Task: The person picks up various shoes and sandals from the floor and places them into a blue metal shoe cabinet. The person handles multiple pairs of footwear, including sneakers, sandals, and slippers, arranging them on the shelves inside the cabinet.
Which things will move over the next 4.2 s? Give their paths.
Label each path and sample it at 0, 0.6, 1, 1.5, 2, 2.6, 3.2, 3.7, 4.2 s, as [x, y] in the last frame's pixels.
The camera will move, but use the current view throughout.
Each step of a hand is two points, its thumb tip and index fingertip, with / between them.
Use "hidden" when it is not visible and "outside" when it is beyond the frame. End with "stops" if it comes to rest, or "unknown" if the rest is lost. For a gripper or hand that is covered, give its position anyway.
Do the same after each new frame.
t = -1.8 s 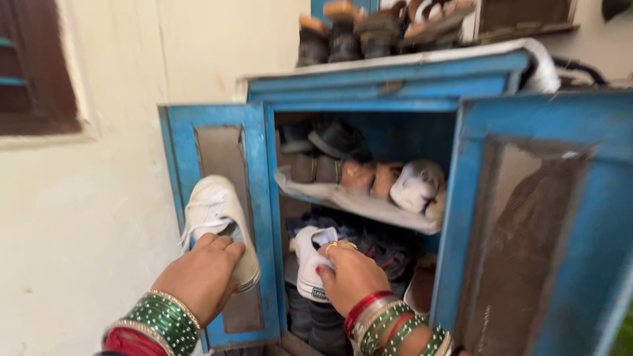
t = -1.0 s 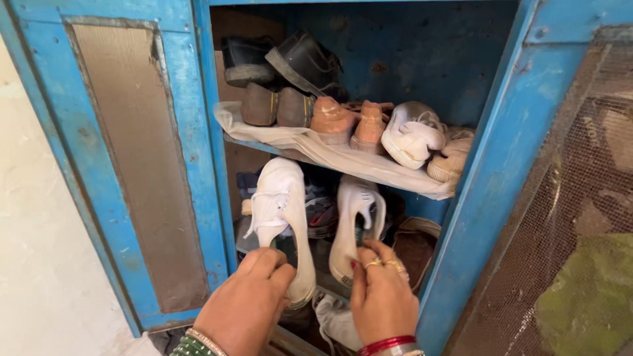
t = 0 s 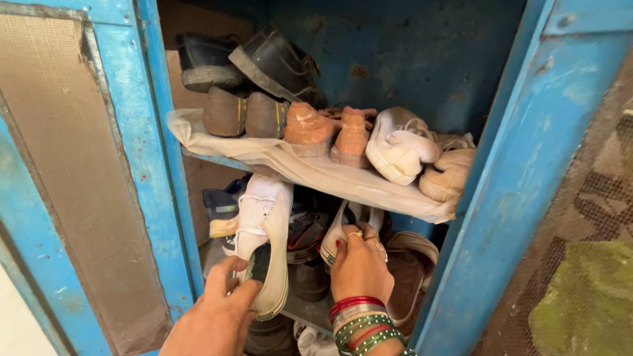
white canvas sneaker: [264, 242] [261, 242] [261, 243] [259, 243] [286, 247] [299, 232] [314, 223] [315, 214] [302, 215]
left hand: [250, 320]/[258, 284] [252, 318]/[259, 282] [251, 319]/[258, 283] [253, 319]/[260, 282] [263, 318]/[276, 283] [256, 273]/[277, 248] [321, 256]/[300, 209] [298, 235]/[302, 193] [293, 240]/[281, 195]
right hand: [342, 242]/[345, 227] [329, 247]/[362, 227] [329, 256]/[357, 234] [339, 253]/[367, 233] [330, 252]/[360, 230] [334, 251]/[364, 225] [335, 247]/[367, 218] [330, 241]/[360, 223] [325, 246]/[352, 224]

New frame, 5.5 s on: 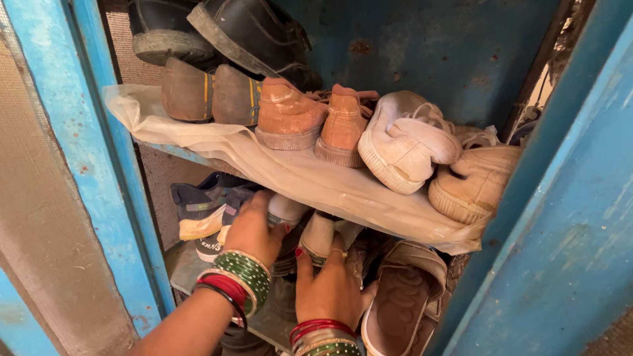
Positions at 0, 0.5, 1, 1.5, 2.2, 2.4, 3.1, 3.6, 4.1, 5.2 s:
left hand: [282, 226]/[269, 190] [287, 224]/[266, 197] [277, 246]/[256, 207] [249, 258]/[228, 210] outside outside outside outside outside outside
right hand: [301, 250]/[341, 227] [310, 239]/[344, 228] [295, 250]/[340, 230] [286, 245]/[339, 227] [118, 340]/[202, 266] outside/[100, 314] outside outside outside outside

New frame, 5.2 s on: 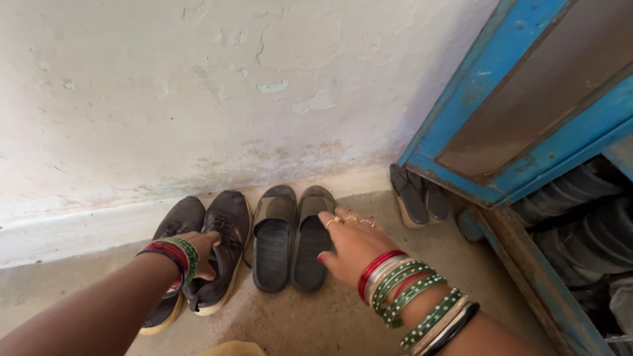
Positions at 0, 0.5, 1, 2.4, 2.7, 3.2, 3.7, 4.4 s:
dark grey sneaker with cream sole: [172, 247] [172, 247] [169, 254] [430, 313] outside [560, 260] [561, 177] [599, 232]
dark grey sneaker with cream sole: [223, 249] [223, 249] [221, 248] [399, 170] [470, 181] [501, 188] [486, 192] [470, 211]
left hand: [211, 279]/[215, 244] [216, 304]/[197, 266] [225, 293]/[194, 272] [415, 220]/[366, 187] [499, 251]/[433, 203] [420, 186]/[445, 135] [419, 172]/[433, 110] [463, 179]/[487, 108]
right hand: [324, 256]/[327, 213] [327, 259]/[329, 222] [329, 261]/[331, 228] [370, 277]/[410, 131] [438, 258]/[469, 186] [512, 224]/[526, 171] [501, 214]/[507, 178] [490, 234]/[488, 188]

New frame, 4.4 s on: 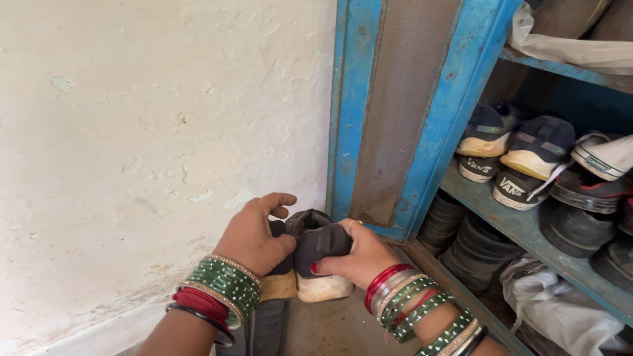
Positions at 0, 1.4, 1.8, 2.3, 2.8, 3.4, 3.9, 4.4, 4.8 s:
dark grey sneaker with cream sole: [279, 259] hidden hidden hidden hidden outside outside outside outside
dark grey sneaker with cream sole: [320, 255] hidden hidden hidden hidden outside outside outside outside

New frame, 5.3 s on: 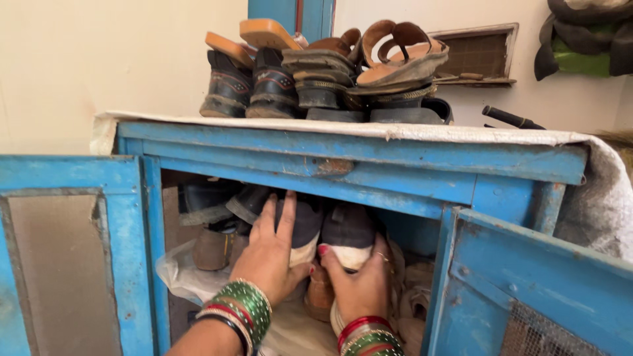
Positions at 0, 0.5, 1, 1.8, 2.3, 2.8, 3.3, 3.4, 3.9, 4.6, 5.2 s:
dark grey sneaker with cream sole: [302, 229] [302, 229] [303, 234] [294, 242] [294, 242] [294, 242] hidden hidden hidden hidden hidden
dark grey sneaker with cream sole: [347, 237] [344, 237] [346, 242] [338, 263] [338, 263] hidden hidden hidden hidden hidden hidden
left hand: [308, 269]/[289, 185] [307, 267]/[287, 186] [305, 276]/[289, 193] outside unknown
right hand: [326, 250]/[375, 232] [321, 254]/[374, 229] [320, 259]/[379, 235] [255, 334]/[308, 271] outside outside outside outside outside outside outside

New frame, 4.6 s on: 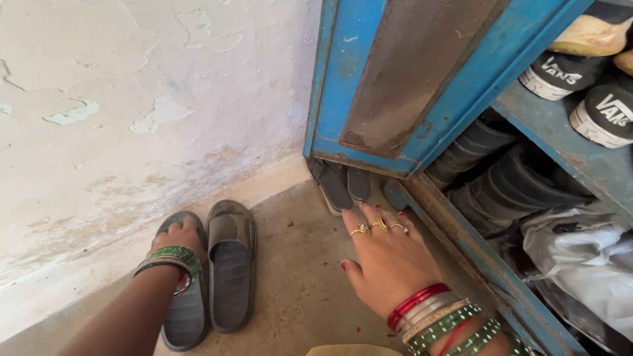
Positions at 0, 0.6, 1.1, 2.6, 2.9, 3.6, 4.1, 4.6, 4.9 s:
grey slide sandal: [184, 282] [176, 306] [223, 228] [357, 203] [362, 203] [375, 188] [406, 111] hidden hidden
grey slide sandal: [231, 265] [231, 265] [231, 265] [232, 264] [233, 262] [228, 245] hidden hidden hidden
left hand: [208, 259]/[189, 224] [196, 305]/[179, 260] [238, 170]/[199, 149] [222, 237]/[225, 217] [224, 240]/[232, 216] [211, 202]/[209, 203] outside [235, 171]/outside [209, 104]/[233, 105]
right hand: [348, 263]/[350, 207] [354, 263]/[356, 209] [336, 245]/[360, 186] [372, 230]/[393, 209] [373, 228]/[393, 208] [389, 210]/[401, 195] [370, 149]/[378, 126] [356, 198]/[324, 162] [425, 179]/[344, 132]

